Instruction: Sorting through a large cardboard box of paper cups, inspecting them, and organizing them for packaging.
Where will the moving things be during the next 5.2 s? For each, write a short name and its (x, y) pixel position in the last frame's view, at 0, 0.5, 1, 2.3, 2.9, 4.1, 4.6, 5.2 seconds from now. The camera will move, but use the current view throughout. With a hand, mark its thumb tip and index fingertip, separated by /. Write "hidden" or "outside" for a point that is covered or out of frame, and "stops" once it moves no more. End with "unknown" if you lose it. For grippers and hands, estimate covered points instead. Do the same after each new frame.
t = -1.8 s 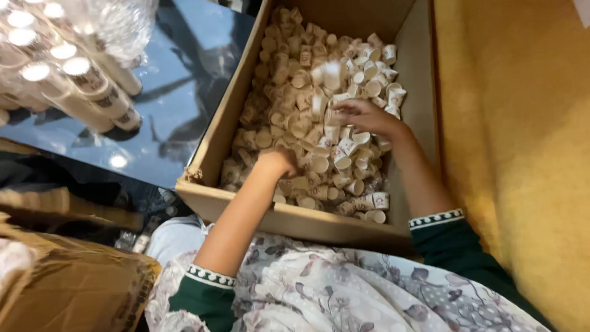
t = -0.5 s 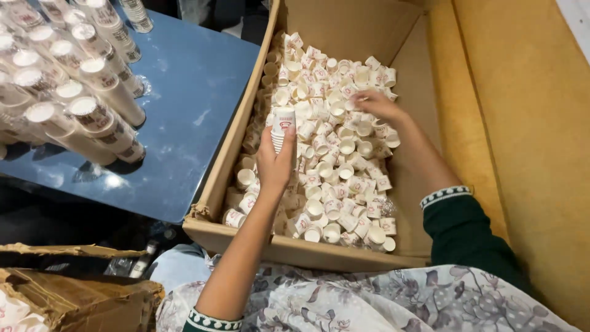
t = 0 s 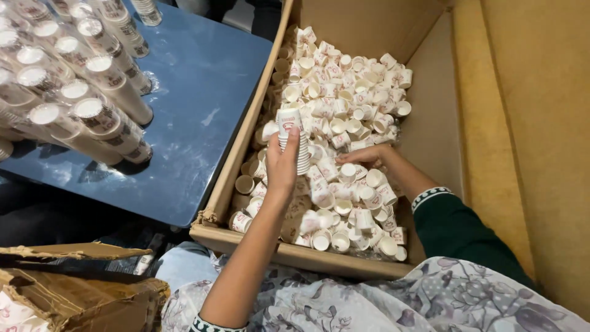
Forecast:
stack of nested paper cups: (292, 140) (292, 139) (298, 132) (311, 139) (316, 139) (319, 174) (314, 171) (309, 169)
left hand: (293, 130)/(297, 133) (295, 129)/(296, 131) (307, 130)/(298, 128) (321, 142)/(302, 132) (326, 146)/(304, 130) (327, 185)/(304, 168) (321, 183)/(298, 167) (317, 182)/(294, 168)
right hand: (338, 161)/(336, 165) (352, 119)/(346, 121) (334, 147)/(329, 138) (383, 114)/(387, 110) (392, 105)/(392, 101) (317, 216)/(313, 202) (311, 219)/(309, 207) (310, 220)/(301, 203)

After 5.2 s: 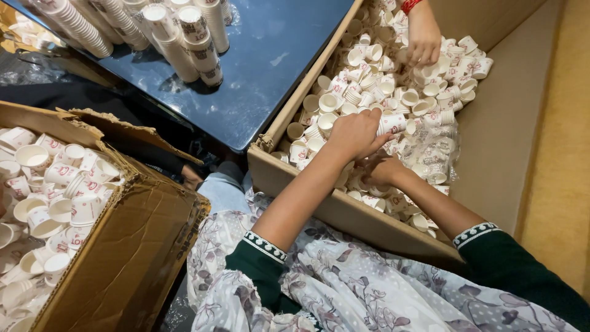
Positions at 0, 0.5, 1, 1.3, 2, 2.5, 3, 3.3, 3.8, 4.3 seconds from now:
stack of nested paper cups: (387, 124) (387, 127) (396, 132) (392, 119) (399, 131) (396, 136) (389, 129) (384, 117) (379, 105) (381, 108)
white paper cup with red print: hidden hidden (404, 107) (415, 93) (416, 131) hidden hidden hidden hidden hidden
white paper cup with red print: hidden hidden (425, 109) (438, 109) hidden hidden hidden hidden hidden hidden
left hand: (392, 136)/(371, 120) (390, 138)/(371, 121) (402, 143)/(383, 130) (401, 128)/(382, 117) (400, 135)/(392, 127) (401, 142)/(391, 134) (402, 135)/(380, 126) (396, 124)/(376, 116) (386, 110)/(369, 101) (388, 112)/(371, 105)
right hand: (364, 181)/(358, 165) (369, 181)/(368, 162) (412, 111)/(418, 108) (421, 113)/(435, 119) (414, 146)/(408, 100) (409, 118)/(401, 105) (444, 104)/(463, 95) (424, 136)/(436, 125) (350, 176)/(350, 164) (356, 183)/(350, 160)

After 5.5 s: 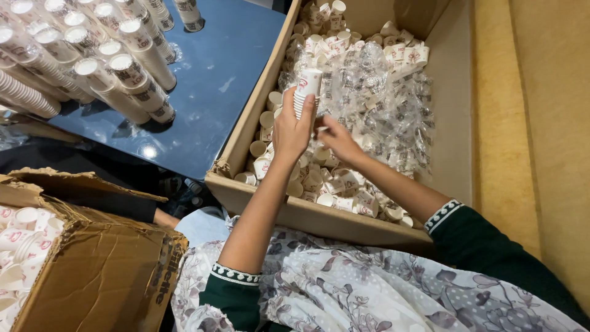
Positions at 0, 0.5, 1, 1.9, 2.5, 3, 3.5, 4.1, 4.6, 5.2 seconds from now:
stack of nested paper cups: (305, 94) (324, 109) (340, 120) (324, 114) (321, 137) (316, 132) (316, 135) (321, 137) (319, 137) (312, 128)
short bunch of nested paper cups: hidden (335, 94) (360, 83) (331, 95) (330, 123) hidden hidden hidden hidden hidden
white paper cup with red print: hidden hidden hidden hidden (353, 96) (324, 106) (326, 111) (333, 116) (329, 118) hidden
white paper cup with red print: hidden hidden hidden hidden hidden hidden hidden hidden (340, 100) (321, 100)
left hand: (313, 99)/(301, 91) (325, 106)/(321, 96) (343, 121)/(341, 110) (319, 122)/(315, 99) (315, 145)/(312, 125) (311, 143)/(307, 117) (310, 144)/(308, 121) (314, 147)/(313, 125) (313, 148)/(312, 127) (308, 144)/(304, 124)
right hand: (318, 135)/(314, 126) (343, 116)/(345, 111) (365, 100)/(374, 88) (343, 167)/(333, 155) (353, 92)/(350, 82) (344, 103)/(337, 105) (345, 141)/(347, 133) (332, 168)/(339, 159) (354, 105)/(355, 102) (363, 100)/(366, 84)

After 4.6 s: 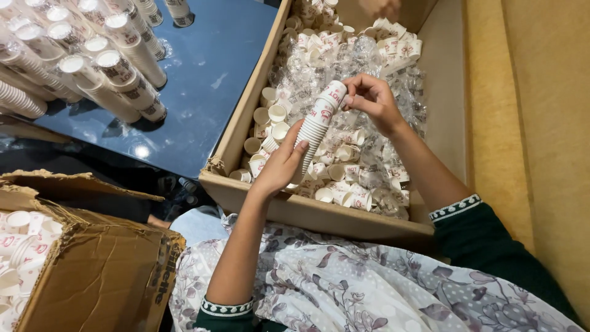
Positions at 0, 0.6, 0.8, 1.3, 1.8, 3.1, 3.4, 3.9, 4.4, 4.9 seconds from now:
stack of nested paper cups: (313, 131) (306, 122) (308, 125) (309, 125) (227, 83) (188, 103) stops
clear printed plastic sleeve: hidden hidden hidden (348, 105) (357, 91) (319, 139) (296, 143) (300, 150) (285, 142) (283, 143)
white paper cup with red print: (334, 93) (315, 93) (317, 96) (317, 96) (219, 59) (188, 84) stops
left hand: (307, 143)/(306, 121) (302, 138)/(298, 118) (302, 139)/(299, 119) (302, 139)/(300, 119) (235, 119)/(216, 83) (210, 119)/(203, 107) (269, 140)/(289, 112) (292, 132)/(287, 124) (259, 142)/(275, 113) (262, 149)/(269, 128)
right hand: (348, 98)/(349, 95) (357, 93)/(360, 76) (365, 94)/(371, 76) (355, 100)/(355, 91) (375, 75)/(375, 70) (327, 124)/(322, 113) (319, 137)/(303, 122) (325, 137)/(315, 118) (298, 117)/(291, 103) (287, 110)/(295, 105)

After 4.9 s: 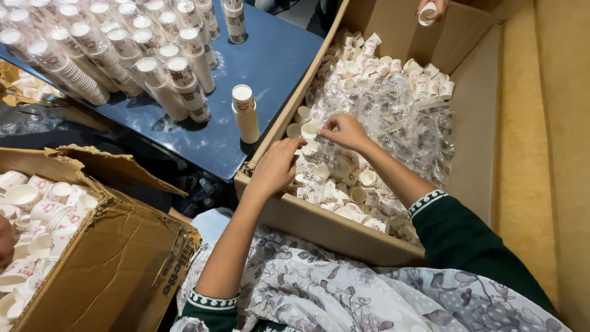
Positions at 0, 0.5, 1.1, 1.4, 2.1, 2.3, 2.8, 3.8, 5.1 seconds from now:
stack of nested paper cups: (245, 113) (245, 113) (245, 113) (245, 113) (245, 113) (245, 113) (221, 106) (323, 209) (354, 128)
clear printed plastic sleeve: (312, 159) (303, 155) (290, 171) (309, 165) (203, 104) (230, 70) (223, 106) (312, 198) (332, 130)
left hand: (293, 160)/(302, 142) (287, 129)/(298, 111) (285, 134)/(282, 123) (268, 125)/(273, 126) (219, 91)/(209, 96) (222, 98)/(222, 110) (229, 131)/(226, 129) (296, 121)/(289, 120) (347, 139)/(340, 115)
right hand: (318, 129)/(327, 126) (345, 134)/(341, 128) (307, 102)/(297, 107) (283, 93)/(277, 104) (241, 69)/(245, 77) (246, 92)/(253, 97) (238, 110)/(249, 115) (309, 124)/(300, 138) (349, 124)/(349, 116)

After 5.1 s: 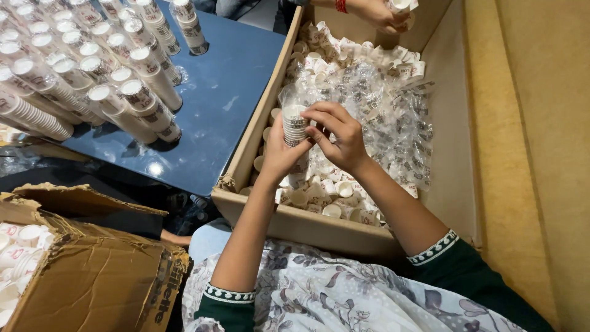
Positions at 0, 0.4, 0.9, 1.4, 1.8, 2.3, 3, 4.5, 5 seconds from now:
stack of nested paper cups: (295, 136) (308, 156) (315, 175) (286, 174) (266, 173) (306, 140) (137, 145) (135, 113) (135, 113)
clear printed plastic sleeve: (295, 133) (308, 155) (315, 176) (286, 177) (264, 176) (307, 138) (138, 144) (135, 113) (135, 113)
white paper cup with red print: hidden hidden hidden hidden hidden hidden hidden (300, 144) (276, 145)
left hand: (314, 139)/(303, 115) (297, 124)/(296, 108) (299, 123)/(306, 131) (265, 113)/(286, 125) (274, 113)/(299, 117) (317, 140)/(303, 108) (173, 148)/(131, 153) (282, 149)/(257, 121) (272, 149)/(265, 138)
right hand: (308, 125)/(308, 116) (329, 111)/(324, 124) (328, 119)/(319, 133) (314, 125)/(305, 124) (307, 132)/(298, 139) (323, 121)/(312, 117) (306, 128)/(294, 136) (301, 155)/(304, 141) (288, 135)/(280, 136)

